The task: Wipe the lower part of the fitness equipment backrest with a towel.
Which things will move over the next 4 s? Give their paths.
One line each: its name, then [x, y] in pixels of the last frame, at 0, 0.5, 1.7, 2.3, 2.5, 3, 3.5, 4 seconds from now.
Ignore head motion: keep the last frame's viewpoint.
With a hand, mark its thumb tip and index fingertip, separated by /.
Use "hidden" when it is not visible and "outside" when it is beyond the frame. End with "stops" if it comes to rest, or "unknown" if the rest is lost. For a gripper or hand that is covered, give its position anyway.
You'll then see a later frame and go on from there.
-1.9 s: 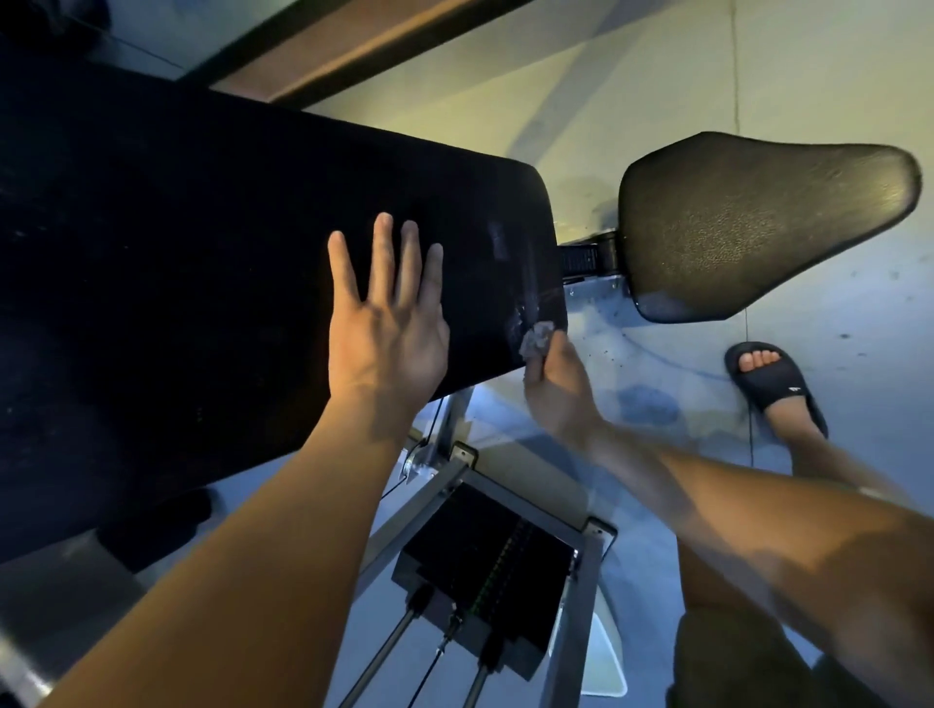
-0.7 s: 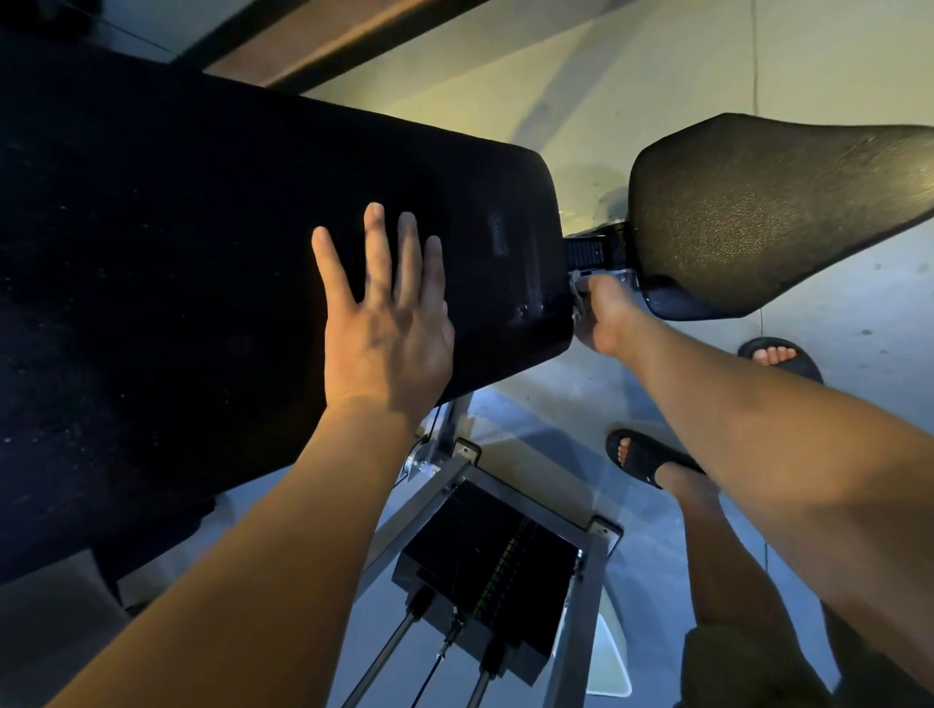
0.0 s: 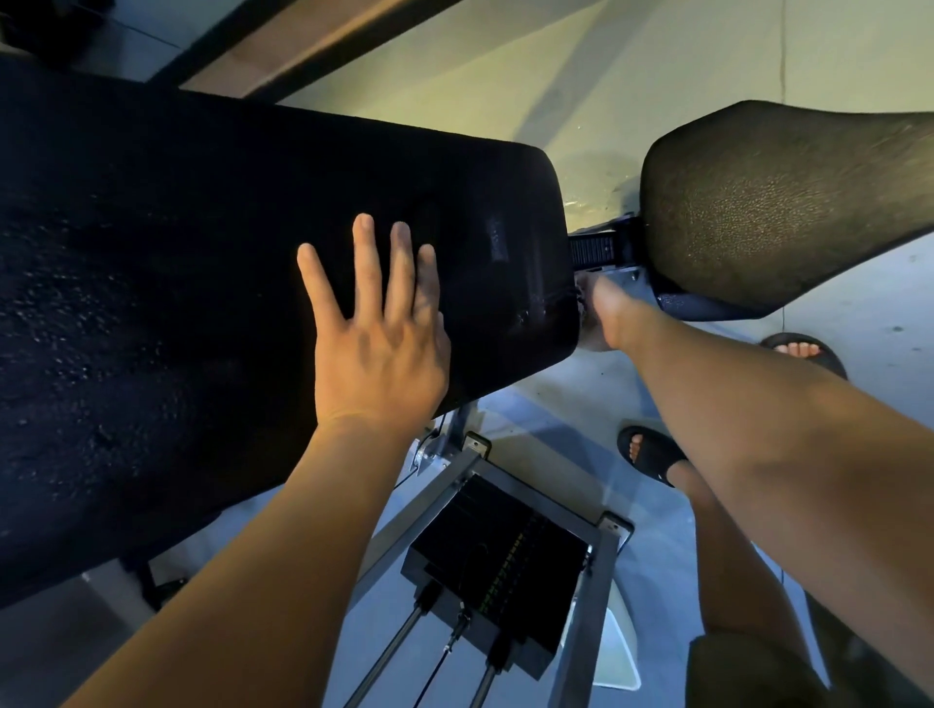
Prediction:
small grey towel: [579, 296] [558, 414] [568, 295] [541, 309] [542, 353] [538, 289] [503, 295] [515, 309]
left hand: [442, 313]/[422, 238] [448, 313]/[426, 236] [450, 314]/[424, 235] [452, 317]/[428, 237] [454, 318]/[431, 238] [456, 321]/[432, 240] [458, 321]/[432, 238] [382, 282]/[358, 189]
right hand: [563, 293]/[577, 299] [557, 389]/[551, 397] [585, 298]/[573, 309] [557, 338]/[540, 329] [565, 357]/[550, 359] [554, 308]/[535, 294] [520, 323]/[505, 305] [537, 308]/[542, 282]

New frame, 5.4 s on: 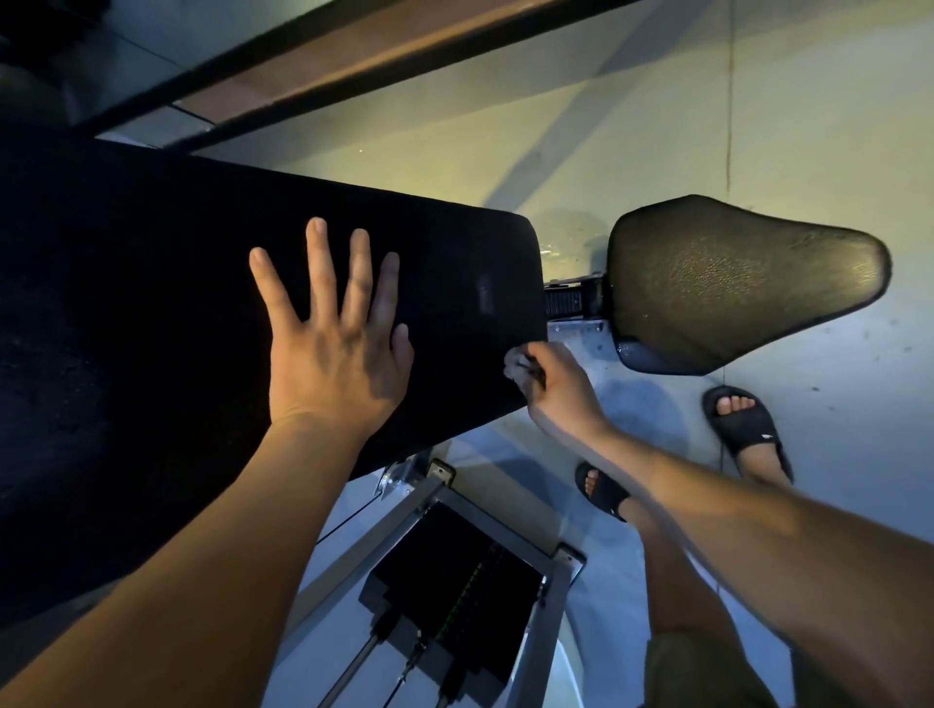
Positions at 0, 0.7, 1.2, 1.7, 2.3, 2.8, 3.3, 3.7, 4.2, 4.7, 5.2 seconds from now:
small grey towel: [518, 365] [489, 249] [506, 252] [469, 396] [524, 264] [485, 275] [523, 254] [509, 227] [528, 235] [511, 203] [489, 200]
right hand: [527, 372]/[521, 364] [502, 251]/[490, 253] [516, 241]/[518, 239] [471, 402]/[474, 397] [531, 276]/[524, 267] [498, 287]/[489, 266] [521, 257]/[529, 245] [523, 242]/[505, 242] [538, 240]/[523, 246] [528, 224]/[505, 225] [508, 200]/[481, 219]

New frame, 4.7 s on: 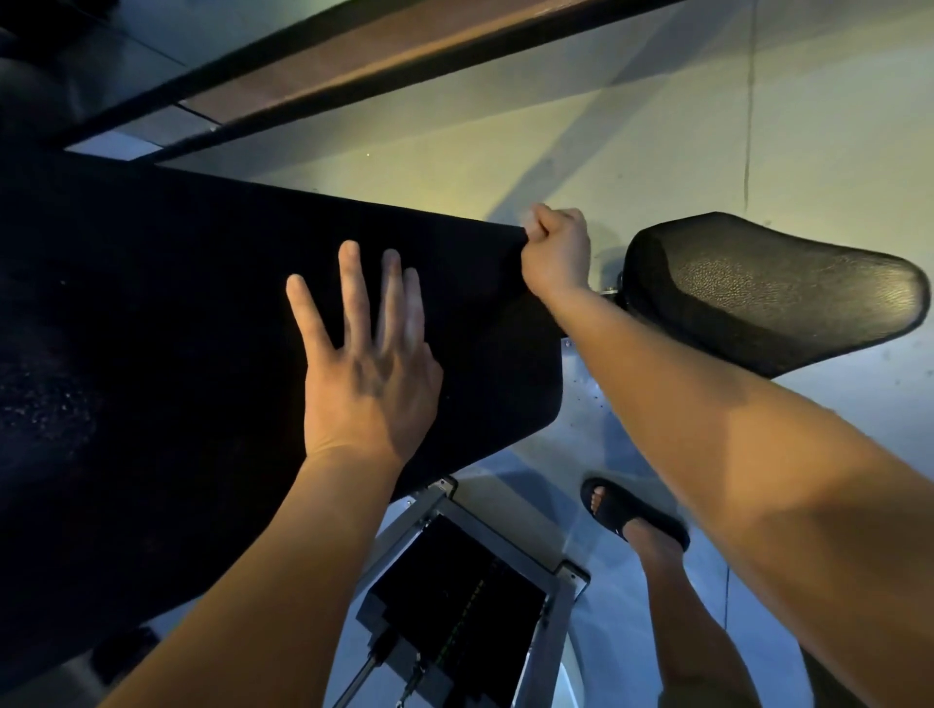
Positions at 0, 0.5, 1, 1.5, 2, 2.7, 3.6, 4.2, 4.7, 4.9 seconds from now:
small grey towel: [528, 220] [504, 216] [564, 323] [570, 394] [563, 417] [545, 433] [424, 355] [402, 301] [371, 317] [383, 260]
left hand: [436, 342]/[407, 256] [437, 342]/[409, 257] [440, 341]/[414, 260] [446, 343]/[418, 264] [450, 353]/[423, 275] [349, 488]/[327, 394] [356, 471]/[331, 381] stops
right hand: [546, 242]/[521, 242] [525, 216]/[496, 235] [558, 313]/[545, 318] [568, 394]/[557, 398] [569, 405]/[558, 432] [555, 441]/[551, 429] [447, 363]/[443, 356] [416, 323]/[413, 307] [396, 340]/[389, 322] [409, 276]/[399, 258]

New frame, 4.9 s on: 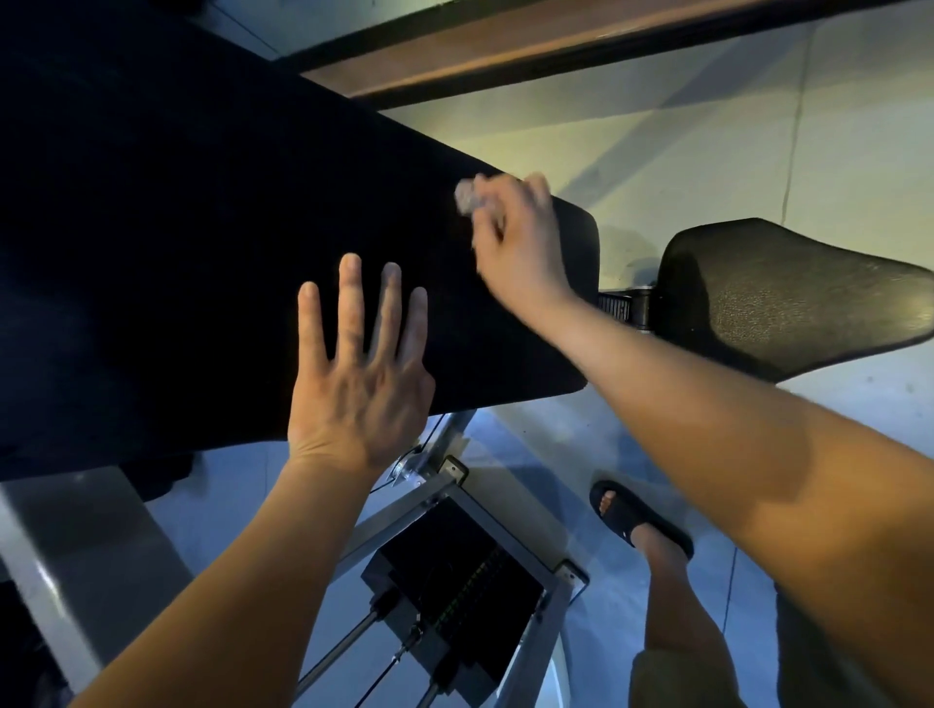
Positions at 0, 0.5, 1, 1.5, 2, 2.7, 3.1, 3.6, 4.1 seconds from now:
small grey towel: [467, 197] [461, 409] [438, 408] [486, 266] [486, 180] [412, 297] [410, 406] [475, 255] [415, 307]
left hand: [427, 364]/[418, 280] [392, 355]/[363, 258] [307, 327]/[270, 219] [307, 326]/[269, 218] [306, 324]/[268, 219] [305, 325]/[265, 220] [308, 327]/[271, 222] stops
right hand: [487, 213]/[479, 199] [469, 420]/[470, 410] [451, 424]/[456, 420] [506, 260]/[498, 236] [496, 185]/[496, 161] [444, 315]/[422, 294] [440, 410]/[426, 403] [475, 264]/[471, 231] [433, 325]/[413, 325]

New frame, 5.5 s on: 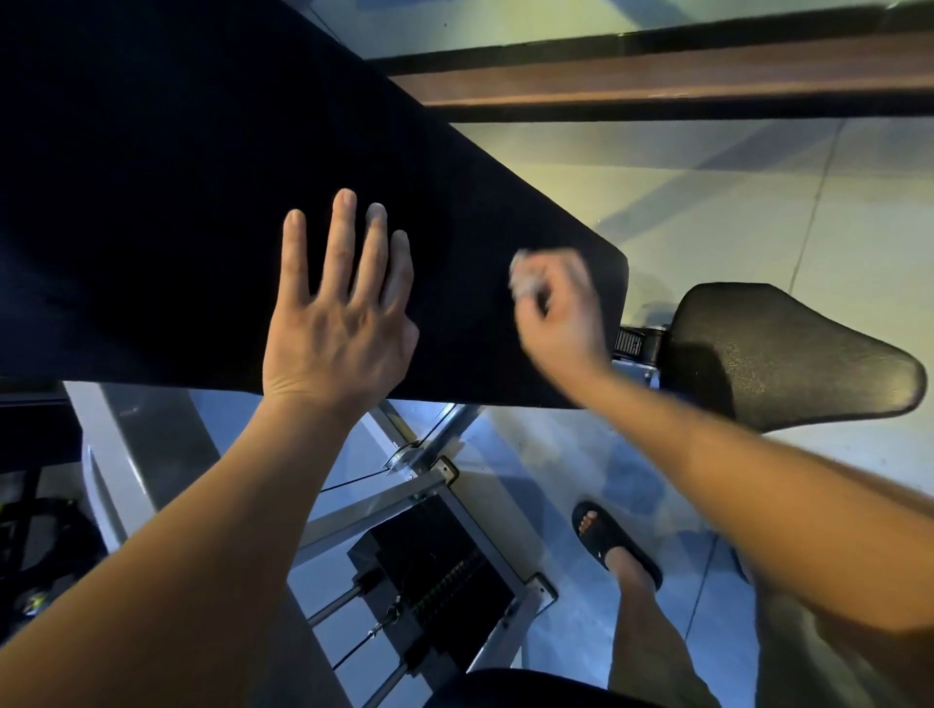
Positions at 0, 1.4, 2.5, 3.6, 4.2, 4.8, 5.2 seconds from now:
small grey towel: [522, 276] [441, 177] [308, 140] [204, 194] [147, 421] [217, 451] outside
left hand: [406, 309]/[396, 224] [151, 285]/[120, 186] [158, 286]/[119, 182] [108, 549]/[50, 500] [64, 637]/[25, 587] outside/[6, 701] outside
right hand: [532, 286]/[519, 284] [447, 177]/[428, 171] [345, 163]/[302, 137] [238, 198]/[198, 196] [199, 408]/[140, 429] [241, 439]/[231, 457] outside

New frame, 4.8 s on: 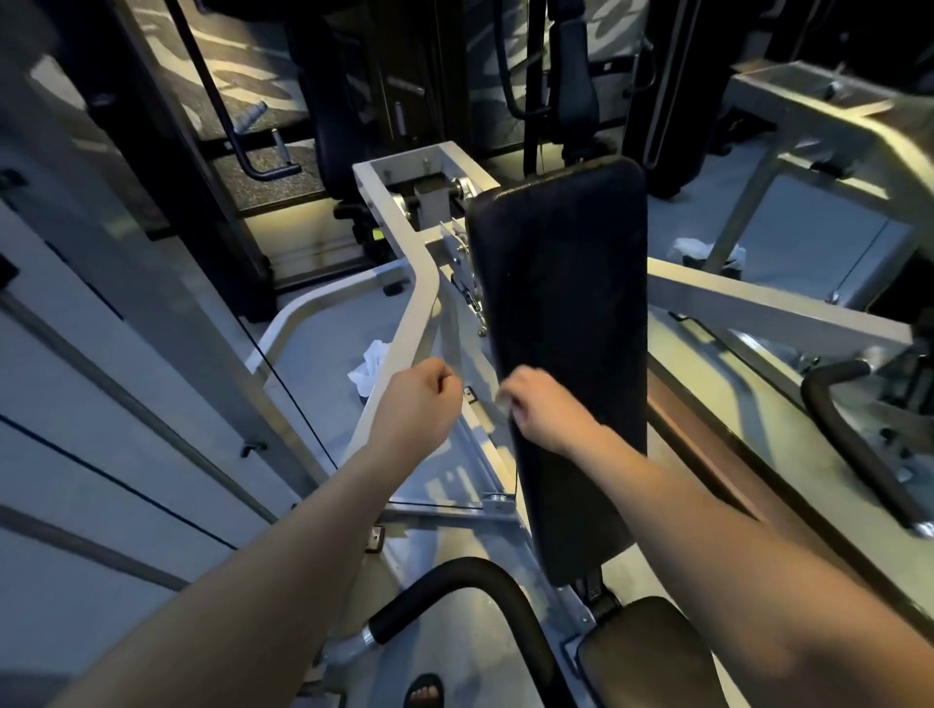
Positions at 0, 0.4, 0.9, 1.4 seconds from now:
small grey towel: [505, 397] [514, 417] [523, 479] [387, 461]
left hand: [444, 378]/[450, 395] [501, 422]/[489, 405] [449, 457]/[467, 470] [287, 452]/[317, 444]
right hand: [520, 403]/[503, 403] [530, 416]/[507, 392] [537, 434]/[529, 445] [449, 396]/[448, 437]

